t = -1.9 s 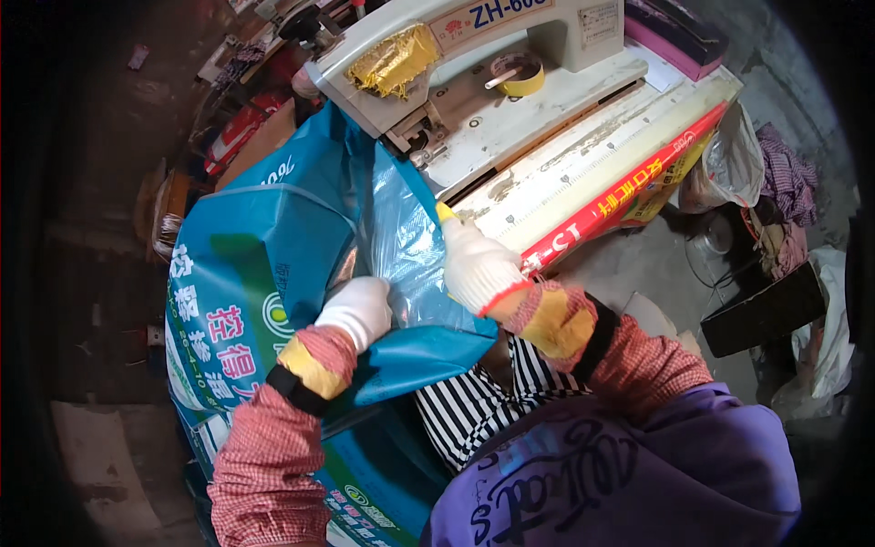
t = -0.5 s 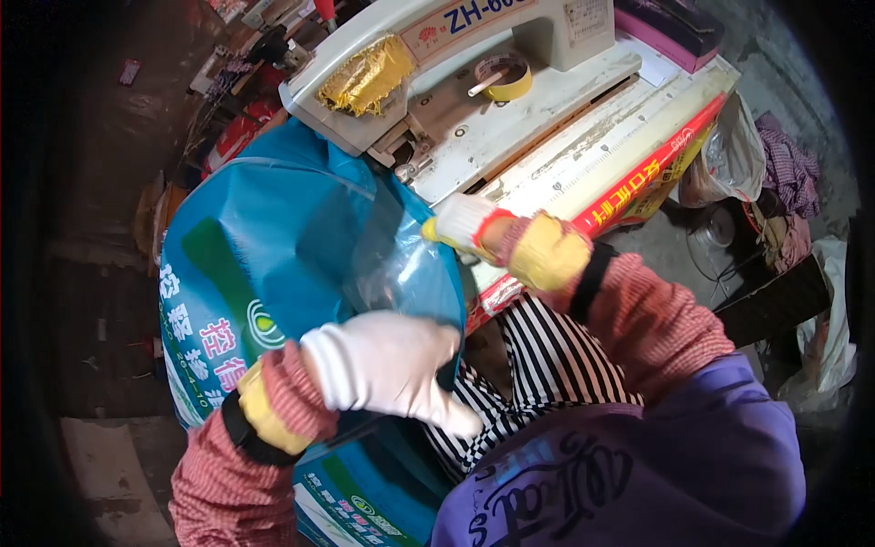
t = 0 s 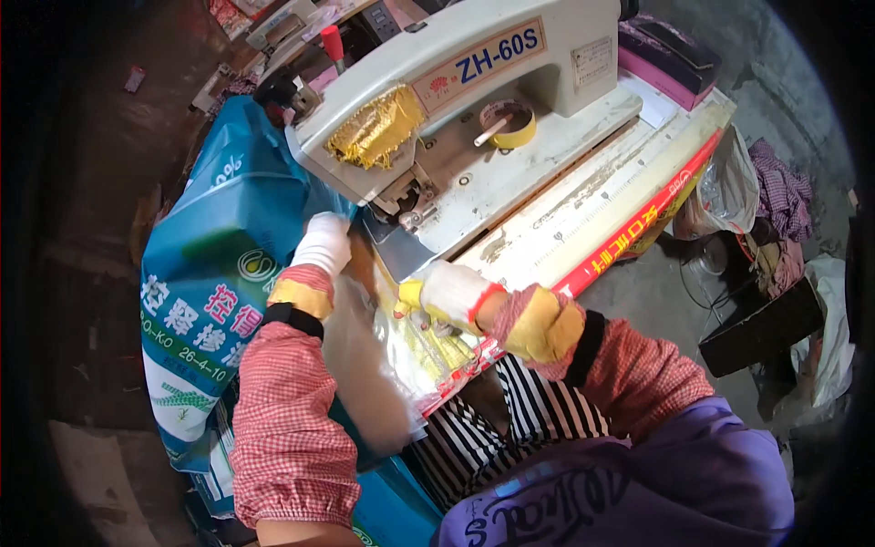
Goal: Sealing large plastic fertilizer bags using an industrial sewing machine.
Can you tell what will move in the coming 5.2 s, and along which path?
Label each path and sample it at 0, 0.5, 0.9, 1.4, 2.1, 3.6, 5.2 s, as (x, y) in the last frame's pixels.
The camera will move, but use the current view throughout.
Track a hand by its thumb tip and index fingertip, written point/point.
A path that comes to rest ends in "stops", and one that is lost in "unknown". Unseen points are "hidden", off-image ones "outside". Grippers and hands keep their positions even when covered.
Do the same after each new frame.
teal fertilizer bag with clear liner: (226, 267) (205, 296) (220, 310) (246, 404) (274, 459) (288, 515) (335, 538)
left hand: (354, 253)/(346, 246) (197, 434)/(156, 405) (156, 401)/(145, 384) (259, 490)/(249, 483) (227, 381)/(232, 366) outside outside
right hand: (405, 298)/(408, 310) (350, 299)/(344, 291) (390, 252)/(382, 202) (413, 447)/(397, 438) (333, 355)/(344, 339) (368, 387)/(351, 357) (403, 426)/(397, 410)

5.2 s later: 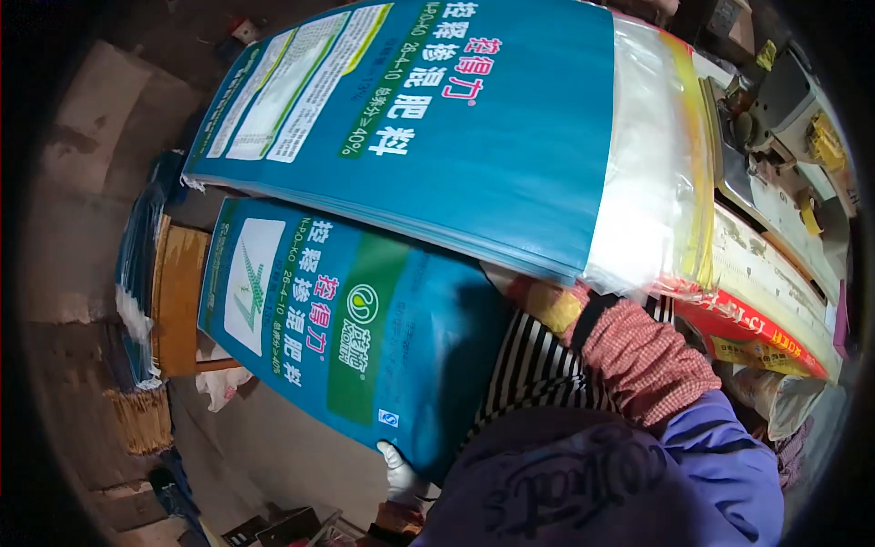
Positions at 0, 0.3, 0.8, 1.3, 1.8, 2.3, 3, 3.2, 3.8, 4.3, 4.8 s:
teal fertilizer bag with clear liner: (349, 321) (373, 316) stops
teal fertilizer bag with clear liner: (424, 116) (424, 116) (424, 116) (442, 97) (412, 96) (406, 88) (397, 129) (378, 140) (360, 176) (406, 126) (433, 146)
left hand: (391, 445)/(404, 439) (414, 440)/(426, 443) (487, 417)/(481, 408) (602, 220)/(602, 207) (621, 198)/(603, 173) (458, 50)/(449, 58) (502, 438)/(502, 427) (588, 340)/(602, 325) outside unknown
right hand: (488, 259)/(496, 239) (489, 262)/(493, 250) (512, 298)/(511, 289) (681, 258)/(656, 246) (612, 152)/(612, 170) (629, 152)/(634, 138) (619, 48)/(617, 50) (561, 44)/(556, 49) (520, 92)/(513, 64) (634, 408)/(662, 382) (714, 248)/(725, 225)

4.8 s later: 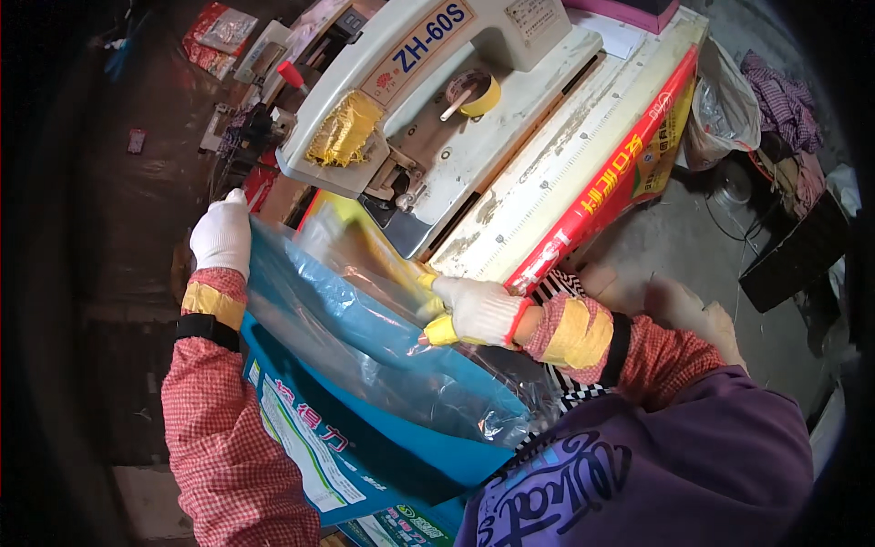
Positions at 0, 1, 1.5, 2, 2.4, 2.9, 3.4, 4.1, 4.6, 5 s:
teal fertilizer bag with clear liner: (355, 397) (419, 389) (415, 385) (410, 366) (355, 343) (335, 360) (307, 352) (327, 326) (319, 330) (287, 272)
left hand: (233, 209)/(233, 205) (358, 219)/(361, 212) (365, 217)/(372, 205) (346, 204)/(343, 195) (316, 200)/(315, 190) (429, 290)/(441, 289) (365, 373)/(310, 343) (495, 479)/(462, 467) (476, 455)/(465, 446) (397, 428)/(380, 422)
right hand: (430, 323)/(433, 280) (521, 342)/(507, 334) (539, 314)/(548, 341) (500, 310)/(517, 312) (412, 239)/(416, 235) (407, 234)/(406, 230) (403, 241)/(401, 235) (440, 370)/(443, 352) (406, 263)/(412, 255) (393, 302)/(402, 300)

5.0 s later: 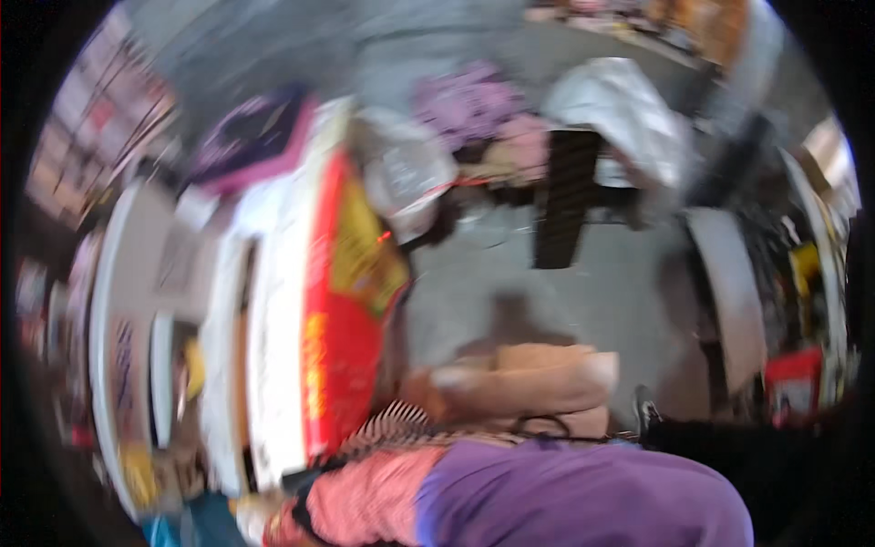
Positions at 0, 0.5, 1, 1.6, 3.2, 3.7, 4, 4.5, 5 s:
teal fertilizer bag with clear liner: (198, 526) (225, 540) outside outside (204, 544) outside outside hidden outside
left hand: outside outside outside (360, 546)/outside outside (252, 483)/(260, 481) (235, 467)/(242, 466) unknown
right hand: (281, 518)/(286, 512) (274, 504)/(280, 496) (256, 484)/(258, 492) (254, 478)/(258, 475) (273, 460)/(284, 460) (267, 458)/(265, 456) (261, 476)/(220, 466) outside (227, 513)/(190, 490)

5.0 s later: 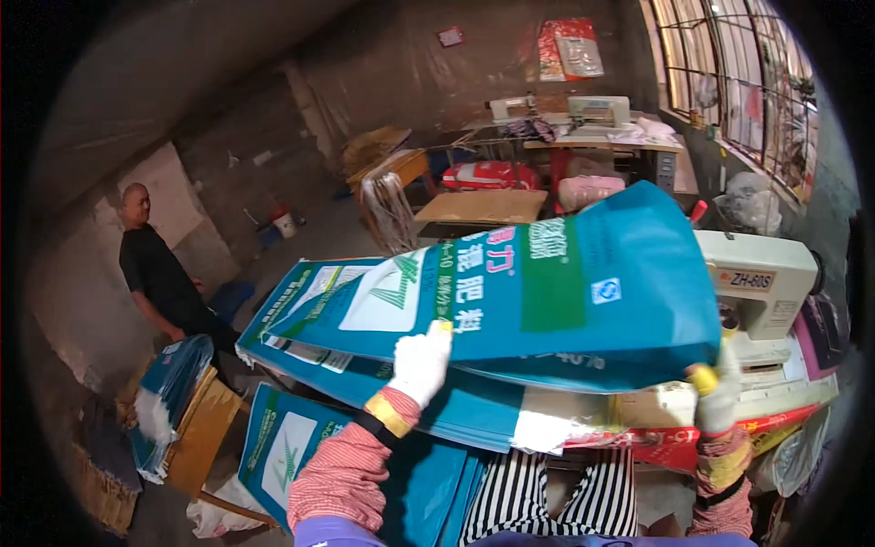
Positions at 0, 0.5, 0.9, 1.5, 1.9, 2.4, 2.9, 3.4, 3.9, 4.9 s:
teal fertilizer bag with clear liner: (513, 294) (436, 372) (456, 389) (452, 394) (449, 377) (428, 367) (323, 422) (342, 493) (358, 489) (423, 483)
left hand: (442, 342)/(441, 330) (310, 368)/(316, 364) (369, 476)/(384, 479) (372, 501)/(369, 498) (384, 503)/(384, 498) (369, 472)/(366, 480) (298, 517)/(304, 535) outside outside (437, 466)/(428, 473)
right hand: (692, 361)/(703, 330) (529, 534)/(509, 526) (566, 355)/(573, 338) (562, 364)/(572, 336) (539, 360)/(551, 358) (582, 427)/(586, 406) (498, 420)/(494, 394) (471, 447)/(472, 442) (475, 445)/(474, 429) (526, 496)/(513, 501)

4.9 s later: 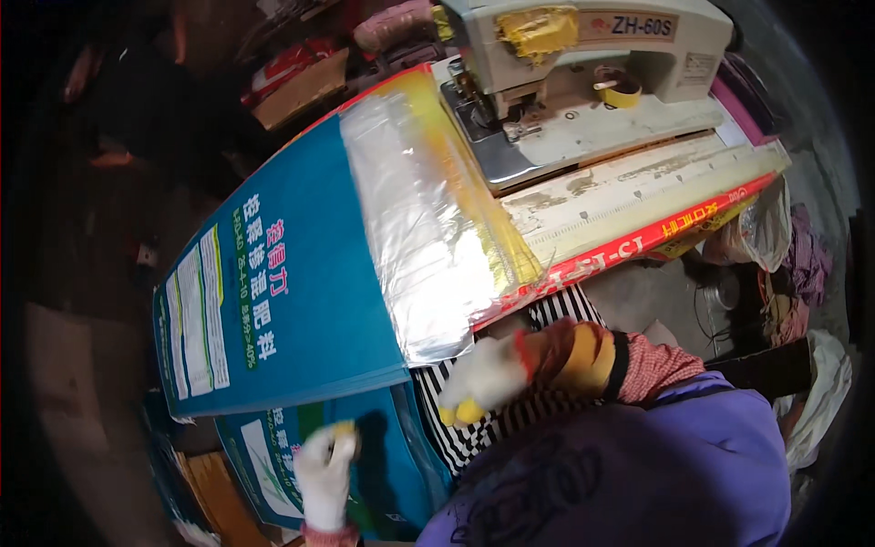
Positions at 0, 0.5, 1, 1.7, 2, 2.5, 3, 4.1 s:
teal fertilizer bag with clear liner: (280, 280) (264, 276) (300, 190) (260, 255) (255, 272) (252, 287) (259, 310) (274, 288)
left hand: (351, 435)/(353, 442) (378, 315)/(372, 308) (367, 292)/(366, 292) (370, 274)/(369, 272) (277, 260)/(284, 264) (239, 282)/(236, 295) (364, 456)/(355, 457) (264, 51)/(257, 52)
right hand: (465, 411)/(457, 420) (403, 221)/(403, 250) (334, 274)/(347, 262) (358, 289)/(367, 280) (366, 262)/(390, 264) (380, 427)/(375, 424) (309, 166)/(310, 189) (399, 359)/(402, 348)

